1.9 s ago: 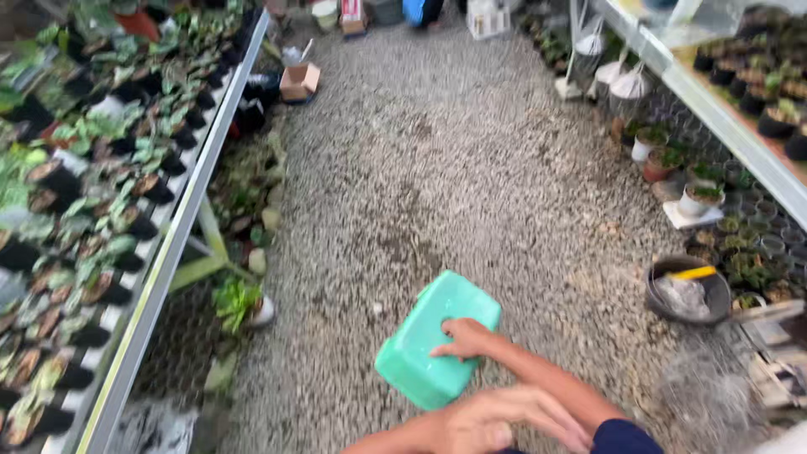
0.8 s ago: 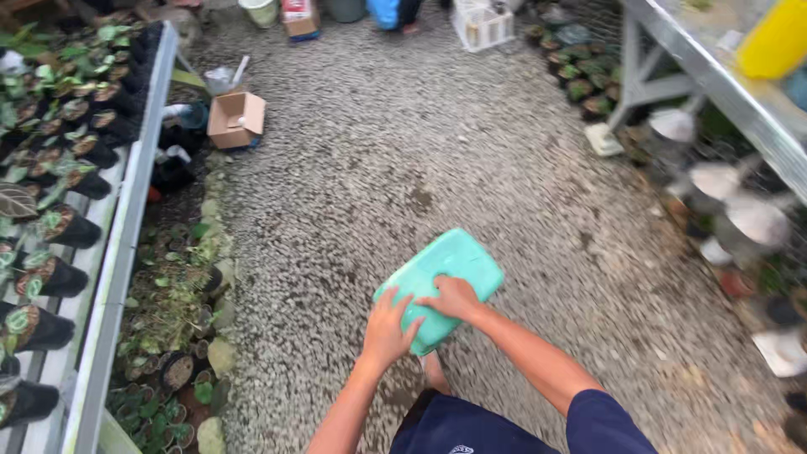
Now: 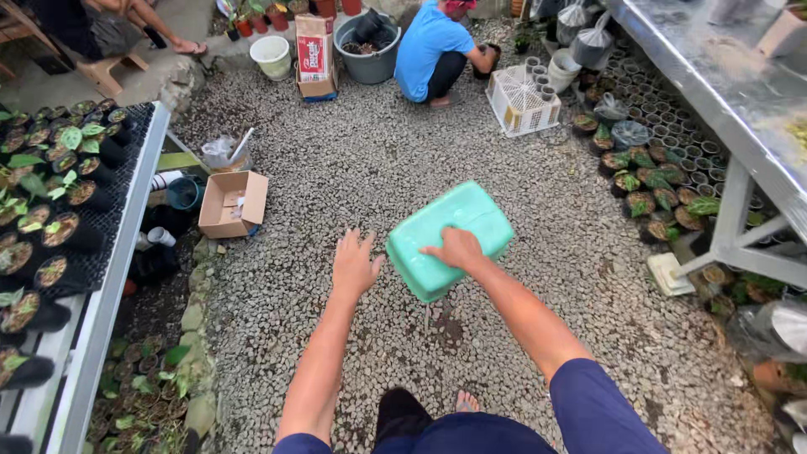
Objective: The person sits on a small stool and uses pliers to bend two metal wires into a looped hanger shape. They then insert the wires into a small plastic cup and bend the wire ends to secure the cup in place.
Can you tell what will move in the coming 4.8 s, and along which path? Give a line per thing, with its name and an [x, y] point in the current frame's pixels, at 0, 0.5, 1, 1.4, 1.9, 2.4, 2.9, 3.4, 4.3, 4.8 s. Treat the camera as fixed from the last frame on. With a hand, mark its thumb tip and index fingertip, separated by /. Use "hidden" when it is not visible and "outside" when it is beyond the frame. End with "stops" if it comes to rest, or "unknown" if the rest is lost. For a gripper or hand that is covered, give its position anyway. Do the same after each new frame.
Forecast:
green plastic stool: [450, 237] [395, 116] [371, 50] [341, 7] [320, 15] [262, 26] [202, 31] [145, 38] [135, 90] [178, 113]
left hand: [383, 257]/[372, 230] [332, 128]/[325, 106] [315, 60]/[306, 44] [292, 20]/[282, 6] [288, 32]/[280, 27] [253, 55]/[247, 68] [190, 36]/[192, 48] [145, 48]/[150, 61] [116, 102]/[113, 110] [140, 105]/[139, 112]
right hand: [420, 253]/[446, 244] [368, 128]/[390, 126] [347, 51]/[368, 52] [318, 11]/[338, 11] [303, 20]/[323, 24] [262, 27]/[266, 28] [209, 30]/[209, 32] [155, 36]/[148, 38] [139, 87]/[141, 89] [181, 109]/[184, 108]

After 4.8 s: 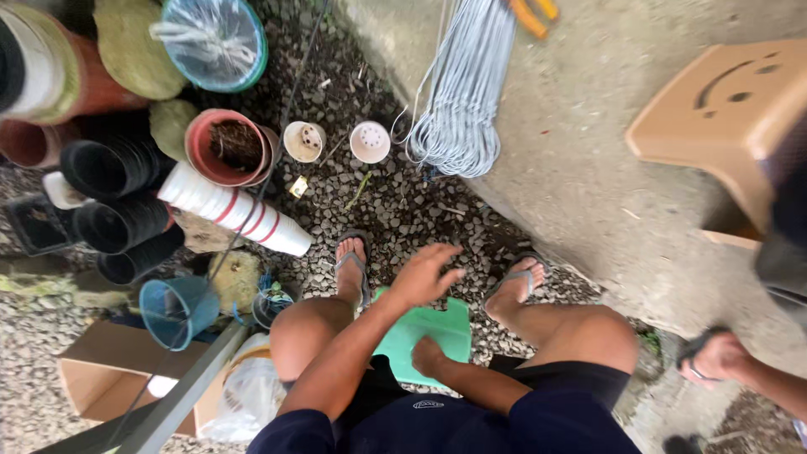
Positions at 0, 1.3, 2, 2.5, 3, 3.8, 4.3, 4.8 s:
green plastic stool: [422, 335] [442, 326] stops
yellow-handled pliers: [530, 13] [530, 13] [530, 13] [530, 13] [530, 13] [530, 13] [530, 13] outside
left hand: [461, 277]/[459, 250] [453, 296]/[455, 261] [332, 369]/[325, 353] [400, 389]/[400, 374] [408, 400]/[406, 383] [457, 324]/[471, 298] [451, 302]/[456, 265] [446, 297]/[452, 255]
right hand: [413, 365]/[421, 361] outside [444, 349]/[447, 339] [457, 240]/[463, 232] [489, 246]/[493, 228] [558, 274]/[582, 249] [505, 120]/[519, 101] [506, 17]/outside

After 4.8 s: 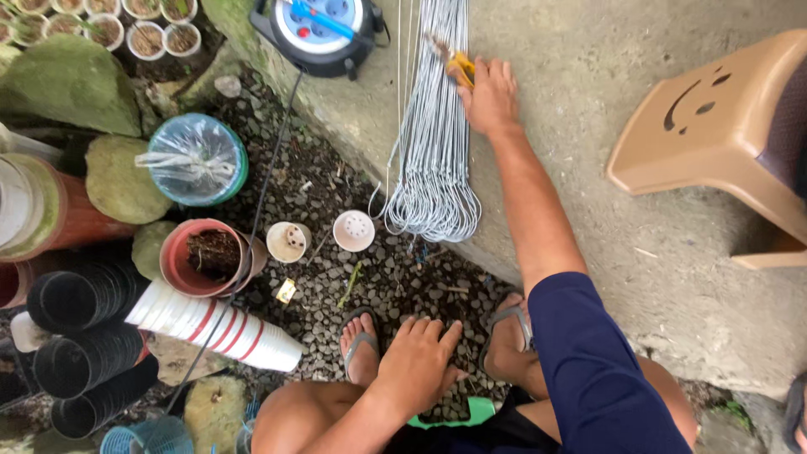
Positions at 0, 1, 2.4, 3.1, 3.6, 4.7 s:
green plastic stool: [460, 416] [460, 416] [453, 418] [466, 379] [480, 393] [480, 393]
yellow-handled pliers: [455, 63] [571, 178] stops
left hand: [459, 376]/[455, 321] [458, 421]/[459, 364] [471, 430]/[451, 422] [467, 378]/[445, 381] [395, 219]/[366, 212] [381, 193]/[379, 193]
right hand: [459, 91]/[478, 57] [474, 200]/[488, 192] [519, 206]/[522, 206] [523, 200]/[525, 201] [462, 196]/[475, 190] [461, 195]/[466, 185]

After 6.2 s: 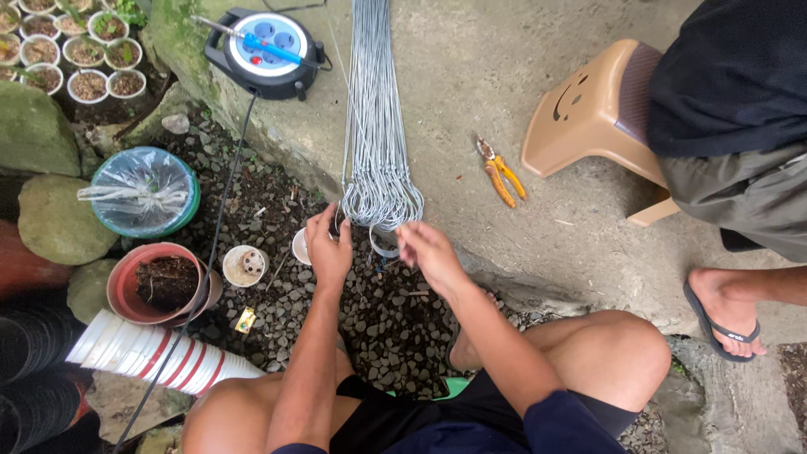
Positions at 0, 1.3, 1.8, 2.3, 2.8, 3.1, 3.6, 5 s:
three-strand wire hanger: [382, 227] hidden [429, 263] [461, 139] [500, 191] [451, 224] stops
right hand: [403, 228]/[396, 235] [494, 259]/[484, 227] [511, 407]/[457, 398] [486, 349]/[463, 334] [497, 306]/[477, 287] [469, 275]/[456, 263] [456, 297]/[451, 287] [436, 320]/[436, 322]

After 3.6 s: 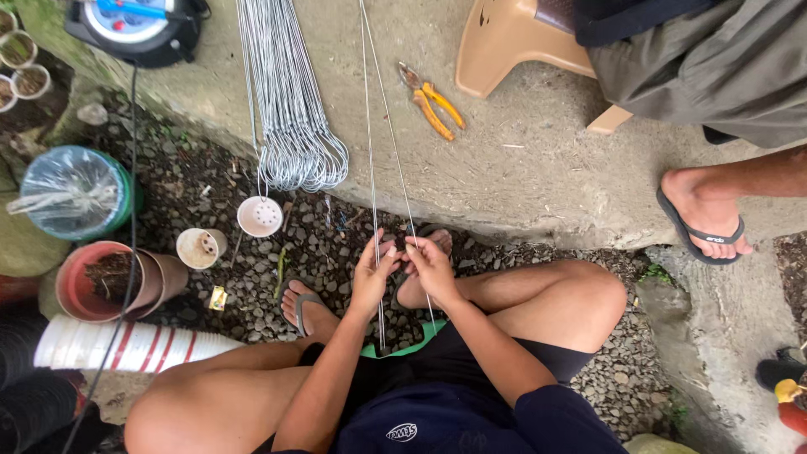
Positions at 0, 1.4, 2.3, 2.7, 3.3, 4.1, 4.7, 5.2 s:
yellow-handled pliers: [429, 101] [429, 101] [429, 101] [429, 101] [429, 101] [429, 101] [424, 96] [468, 195]
three-strand wire hanger: [388, 170] [386, 175] [377, 174] [380, 185] [385, 198] [382, 187] [380, 176] [386, 227]
left hand: [390, 248]/[380, 227] [374, 247]/[379, 231] [334, 256]/[331, 239] [370, 259]/[377, 249] [395, 271]/[402, 254] [394, 277]/[402, 260] [401, 302]/[412, 289] [396, 308]/[408, 295]
right hand: [409, 246]/[405, 237] [383, 274]/[385, 277] [408, 262]/[409, 265] [393, 277]/[393, 279] [436, 255]/[434, 251] [422, 220]/[424, 214] [429, 124]/[446, 89] [476, 206]/[462, 207]

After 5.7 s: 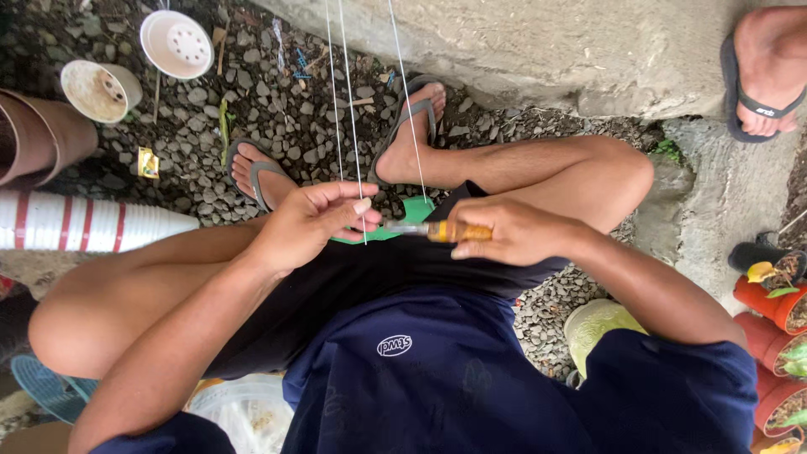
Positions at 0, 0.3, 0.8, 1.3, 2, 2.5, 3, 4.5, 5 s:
yellow-handled pliers: [441, 231] [427, 242] [425, 239] [426, 239] [427, 241] [423, 235] [425, 226] [510, 1] [510, 1]
three-strand wire hanger: [353, 113] [359, 129] [358, 129] [359, 125] [358, 116] [358, 114] [363, 116] [344, 29] outside
left hand: [359, 201]/[375, 187] [366, 214]/[382, 204] [365, 216]/[382, 206] [366, 215]/[382, 206] [367, 215]/[382, 206] [367, 205]/[378, 208] [375, 213]/[386, 218] [365, 233]/[376, 206] [378, 231]/[387, 207]
right hand: [457, 254]/[455, 239] [446, 270]/[440, 248] [447, 267]/[442, 241] [447, 268]/[450, 242] [444, 264]/[449, 238] [439, 247]/[433, 225] [438, 230]/[444, 196] [474, 52]/[507, 22] [377, 117]/[366, 143]

